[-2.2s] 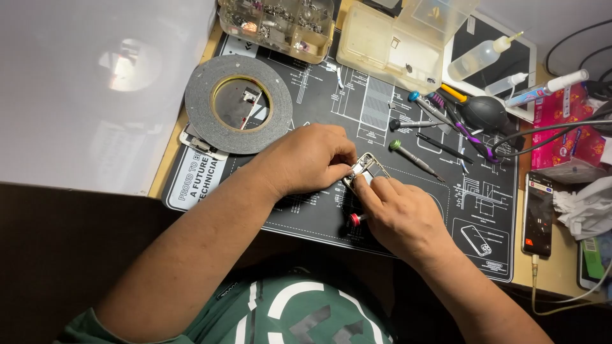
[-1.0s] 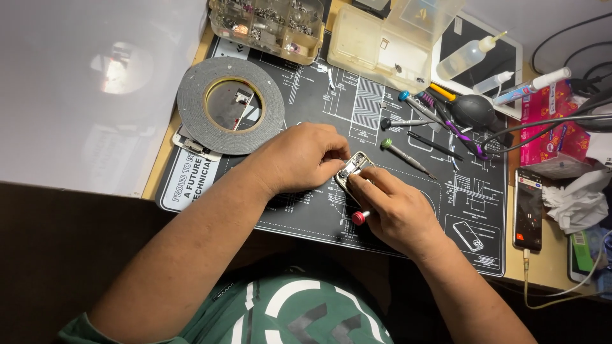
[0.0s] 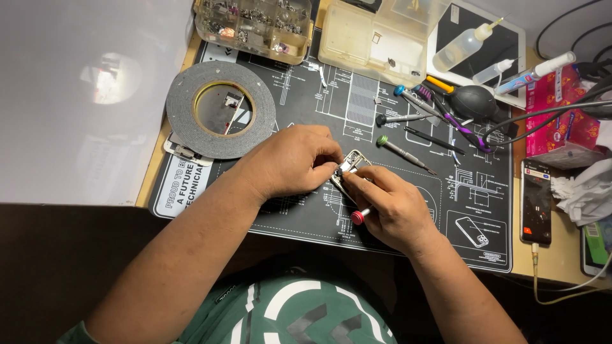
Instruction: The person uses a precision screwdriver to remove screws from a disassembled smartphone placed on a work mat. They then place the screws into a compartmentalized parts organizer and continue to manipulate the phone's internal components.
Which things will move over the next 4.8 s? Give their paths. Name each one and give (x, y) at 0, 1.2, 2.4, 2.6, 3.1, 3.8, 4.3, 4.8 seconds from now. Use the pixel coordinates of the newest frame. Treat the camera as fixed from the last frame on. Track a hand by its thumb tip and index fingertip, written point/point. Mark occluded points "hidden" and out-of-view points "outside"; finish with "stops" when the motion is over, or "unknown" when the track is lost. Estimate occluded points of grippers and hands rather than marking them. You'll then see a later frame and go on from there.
silver precision screwdriver with red cap: (370, 209) (369, 206) (367, 207) (365, 206) (365, 209) (398, 206) (439, 105) (409, 116)
left hand: (332, 165)/(338, 165) (335, 164)/(334, 166) (325, 158)/(331, 158) (316, 171)/(322, 173) (312, 191)/(335, 181) (321, 179)/(334, 181) (314, 181)/(333, 184) (309, 183)/(330, 183)
right hand: (358, 190)/(344, 179) (358, 187)/(346, 172) (356, 194)/(343, 178) (355, 195)/(343, 180) (359, 200)/(343, 181) (378, 199)/(374, 184) (433, 96)/(413, 99) (389, 116)/(388, 111)

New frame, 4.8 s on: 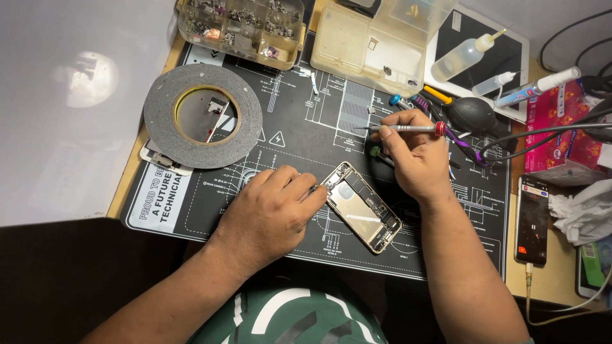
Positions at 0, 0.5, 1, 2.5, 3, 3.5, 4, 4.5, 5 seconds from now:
silver precision screwdriver with red cap: (404, 128) (407, 133) (400, 150) (372, 172) (374, 172) (373, 172) (373, 173) (374, 173) (380, 169)
left hand: (296, 195)/(318, 195) (296, 196)/(317, 197) (299, 196)/(311, 199) (315, 192)/(320, 190) stops
right hand: (383, 127)/(383, 121) (386, 134)/(384, 126) (387, 154)/(382, 144) (356, 184)/(352, 173) (360, 183)/(356, 173) stops

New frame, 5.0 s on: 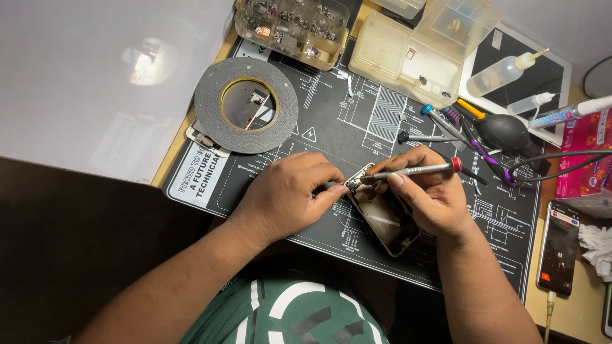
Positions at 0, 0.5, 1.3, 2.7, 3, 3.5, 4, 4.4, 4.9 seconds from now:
silver precision screwdriver with red cap: (407, 171) (397, 171) (394, 178) (378, 168) (376, 168) (376, 166) (448, 144) (447, 143) (434, 140)
left hand: (341, 184)/(340, 183) (337, 196)/(339, 199) (339, 194)/(337, 198) (343, 193)/(341, 198) (342, 193)/(339, 198) (345, 193)/(347, 194) (341, 191)/(353, 185) (343, 181)/(353, 171) (336, 186)/(358, 187)
right hand: (385, 178)/(382, 172) (381, 169)/(377, 170) (374, 181)/(376, 177) (381, 165)/(390, 142) (376, 164)/(381, 141) (377, 168)/(379, 140) (426, 153)/(513, 107) (432, 144)/(436, 135) (416, 141)/(423, 134)

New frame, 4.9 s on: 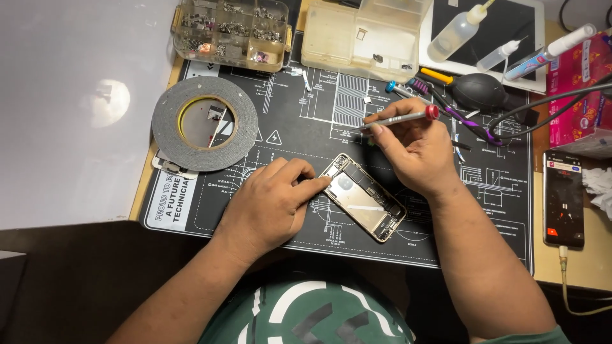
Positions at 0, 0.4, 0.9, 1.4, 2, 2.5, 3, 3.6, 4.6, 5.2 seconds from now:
silver precision screwdriver with red cap: (394, 120) (377, 124) (380, 126) (369, 143) (360, 155) (360, 157) (360, 154) (362, 154) (365, 158) (363, 159)
left hand: (304, 188)/(327, 184) (306, 183)/(327, 184) (306, 190)/(328, 184) (306, 169)/(305, 156) (308, 169)/(309, 167) (307, 167)/(312, 166) (305, 166)/(310, 162) (306, 166)/(310, 165) (308, 171)/(310, 169) (308, 172)/(310, 170)
right hand: (376, 126)/(383, 117) (362, 133)/(365, 126) (361, 128)/(362, 122) (350, 149)/(356, 143) (341, 166)/(347, 157) (340, 167)/(347, 157) (344, 163)/(348, 154) (345, 164)/(351, 155) (346, 169)/(351, 157) (344, 170)/(350, 159)

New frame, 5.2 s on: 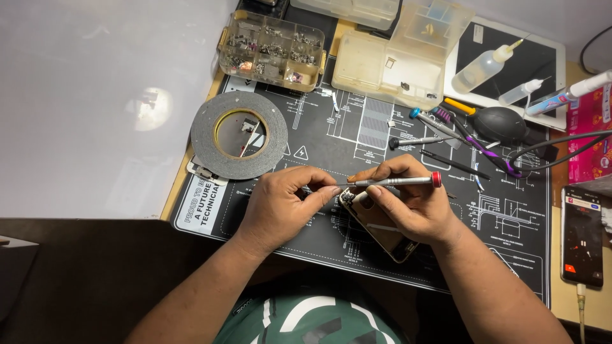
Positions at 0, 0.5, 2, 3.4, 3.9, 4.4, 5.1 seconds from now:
silver precision screwdriver with red cap: (388, 182) (398, 180) (374, 183) (363, 181) (435, 150) (421, 148) (403, 153)
left hand: (334, 189)/(336, 187) (331, 184)/(334, 183) (339, 205)/(343, 202) (348, 210)/(339, 212) (345, 211)/(344, 204) (348, 207)/(352, 201) (350, 208)/(350, 202)
right hand: (369, 190)/(375, 180) (379, 186)/(385, 179) (370, 198)/(386, 150) (368, 185)/(357, 162) (421, 158)/(431, 131) (399, 150)/(396, 145) (388, 150)/(382, 143)

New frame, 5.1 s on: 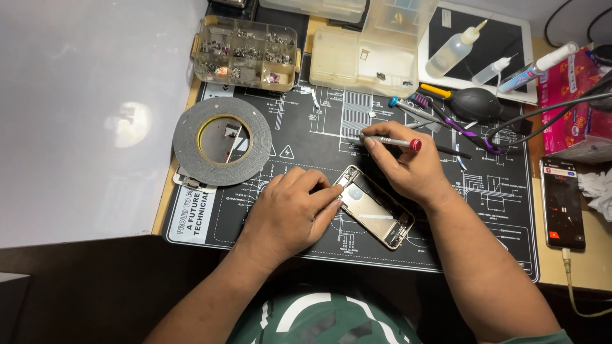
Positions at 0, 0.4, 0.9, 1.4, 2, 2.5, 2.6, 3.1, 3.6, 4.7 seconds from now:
silver precision screwdriver with red cap: (385, 140) (389, 142) (367, 163) (370, 163) (367, 165) (369, 164) (379, 162) (383, 157) (357, 178) (346, 186)
left hand: (339, 199)/(339, 194) (324, 181)/(327, 163) (317, 182)/(317, 169) (318, 182)/(319, 181) (319, 183)/(320, 182) (317, 182)/(318, 175) (314, 180)/(316, 175) (320, 191)/(322, 190) (326, 196)/(324, 191) (327, 197)/(325, 190)
right hand: (370, 139)/(364, 132) (368, 142)/(362, 132) (351, 165)/(338, 162) (354, 166)/(337, 165) (352, 171)/(337, 168) (357, 168)/(345, 165) (362, 165)/(350, 163) (370, 174)/(433, 108) (350, 192)/(369, 146) (344, 194)/(348, 166)

